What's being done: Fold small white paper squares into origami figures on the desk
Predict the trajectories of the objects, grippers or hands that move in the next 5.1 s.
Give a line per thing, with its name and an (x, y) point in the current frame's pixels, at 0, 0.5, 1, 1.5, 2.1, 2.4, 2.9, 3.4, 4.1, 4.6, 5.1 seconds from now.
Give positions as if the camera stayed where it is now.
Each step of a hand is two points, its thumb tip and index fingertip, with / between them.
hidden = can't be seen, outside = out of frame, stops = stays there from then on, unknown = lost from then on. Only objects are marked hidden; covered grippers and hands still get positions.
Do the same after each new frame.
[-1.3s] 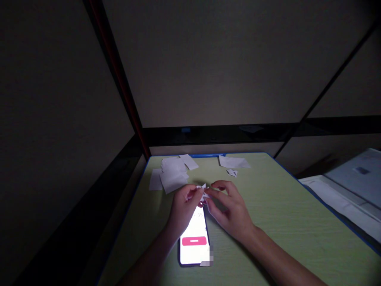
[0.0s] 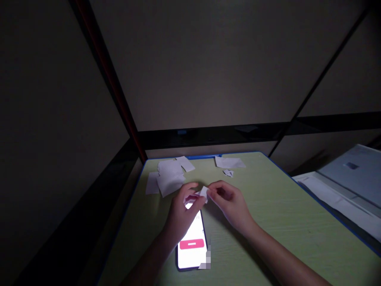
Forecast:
left hand: (203, 198)/(198, 186) (201, 199)/(205, 197) (201, 200)/(206, 198) (200, 196)/(199, 185) (199, 196)/(199, 190) (198, 195)/(200, 196) (199, 192)/(201, 195) (199, 192)/(201, 195) (203, 197)/(205, 199) (201, 193)/(202, 195) (199, 192)/(201, 195)
right hand: (209, 191)/(208, 192) (212, 198)/(211, 189) (211, 203)/(210, 202) (209, 195)/(208, 197) (208, 197)/(209, 198) (207, 203)/(205, 200) (207, 204)/(200, 195) (208, 202)/(201, 197) (209, 199)/(209, 199) (206, 203)/(202, 199) (203, 198)/(205, 204)

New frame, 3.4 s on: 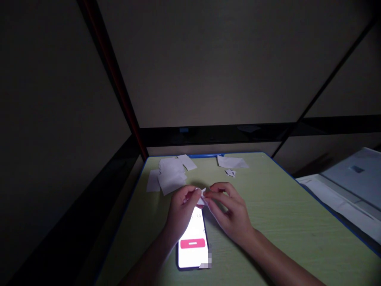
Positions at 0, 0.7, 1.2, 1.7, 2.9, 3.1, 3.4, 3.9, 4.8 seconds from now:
small white folded origami paper: (201, 195) (204, 198) (202, 195) (204, 194) (206, 200) stops
left hand: (201, 191)/(202, 194) (205, 196)/(206, 198) (202, 192)/(204, 195) (201, 191)/(202, 194) (203, 195)/(207, 201) (204, 196)/(210, 202) (208, 198)/(210, 206) (204, 199)/(209, 208) (210, 202)/(210, 205)
right hand: (210, 202)/(203, 196) (211, 199)/(211, 199) (208, 202)/(204, 199) (204, 198)/(207, 204) (207, 196)/(205, 185) (207, 196)/(205, 197) (209, 194)/(208, 198) (207, 197)/(209, 201) (208, 192)/(209, 201)

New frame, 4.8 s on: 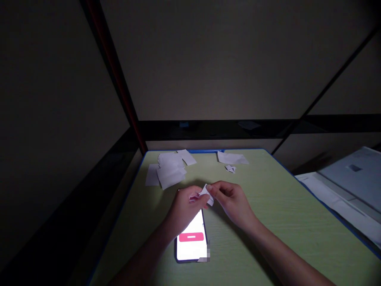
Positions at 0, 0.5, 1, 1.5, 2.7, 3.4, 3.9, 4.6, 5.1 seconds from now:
small white folded origami paper: (207, 195) (202, 189) (204, 190) (205, 191) (207, 194) (203, 190) (206, 193) (202, 185) (203, 188)
left hand: (209, 196)/(210, 200) (202, 188)/(201, 195) (203, 188)/(204, 194) (206, 191)/(206, 196) (208, 194)/(208, 198) (203, 188)/(201, 192) (203, 191)/(202, 190) (197, 187)/(196, 190) (200, 188)/(200, 190)
right hand: (208, 186)/(209, 196) (206, 192)/(212, 202) (205, 195)/(210, 204) (206, 196)/(212, 205) (209, 190)/(215, 200) (204, 194)/(211, 204) (209, 189)/(212, 191) (209, 190)/(208, 183) (210, 193)/(207, 191)

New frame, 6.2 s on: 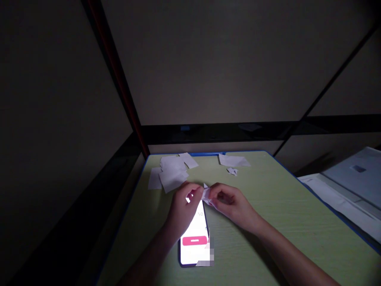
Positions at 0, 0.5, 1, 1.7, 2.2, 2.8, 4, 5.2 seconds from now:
left hand: (201, 190)/(204, 195) (203, 190)/(203, 201) (203, 189)/(204, 194) (205, 190)/(204, 187) (207, 192)/(205, 188) (210, 197)/(206, 188) (206, 193)/(208, 198) (202, 190)/(202, 191)
right hand: (210, 201)/(210, 200) (211, 200)/(210, 200) (210, 197)/(207, 198) (210, 196)/(206, 197) (210, 196)/(207, 196) (211, 192)/(215, 184) (210, 189)/(209, 195) (209, 192)/(211, 196)

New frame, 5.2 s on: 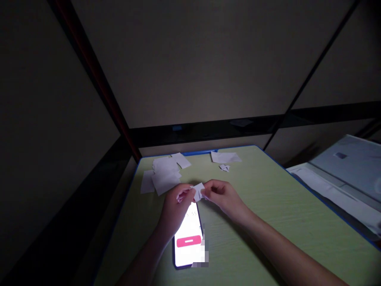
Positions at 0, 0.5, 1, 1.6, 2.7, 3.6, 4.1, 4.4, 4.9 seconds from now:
right hand: (201, 191)/(204, 196) (200, 192)/(201, 196) (201, 192)/(203, 196) (201, 191)/(200, 192) (201, 191)/(201, 191) (199, 194)/(203, 204) (201, 189)/(202, 192) stops

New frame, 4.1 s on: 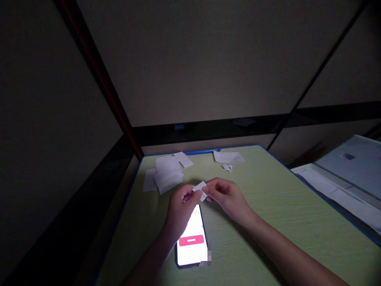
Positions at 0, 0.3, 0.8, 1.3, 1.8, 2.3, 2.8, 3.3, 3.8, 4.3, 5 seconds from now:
left hand: (201, 191)/(200, 195) (196, 191)/(193, 192) (194, 192)/(193, 194) (194, 193)/(193, 195) (197, 195)/(199, 192) (198, 191)/(198, 191) (200, 189)/(199, 187) (199, 187)/(201, 187) (199, 188)/(200, 191) (199, 189)/(200, 194) (203, 195)/(204, 200)

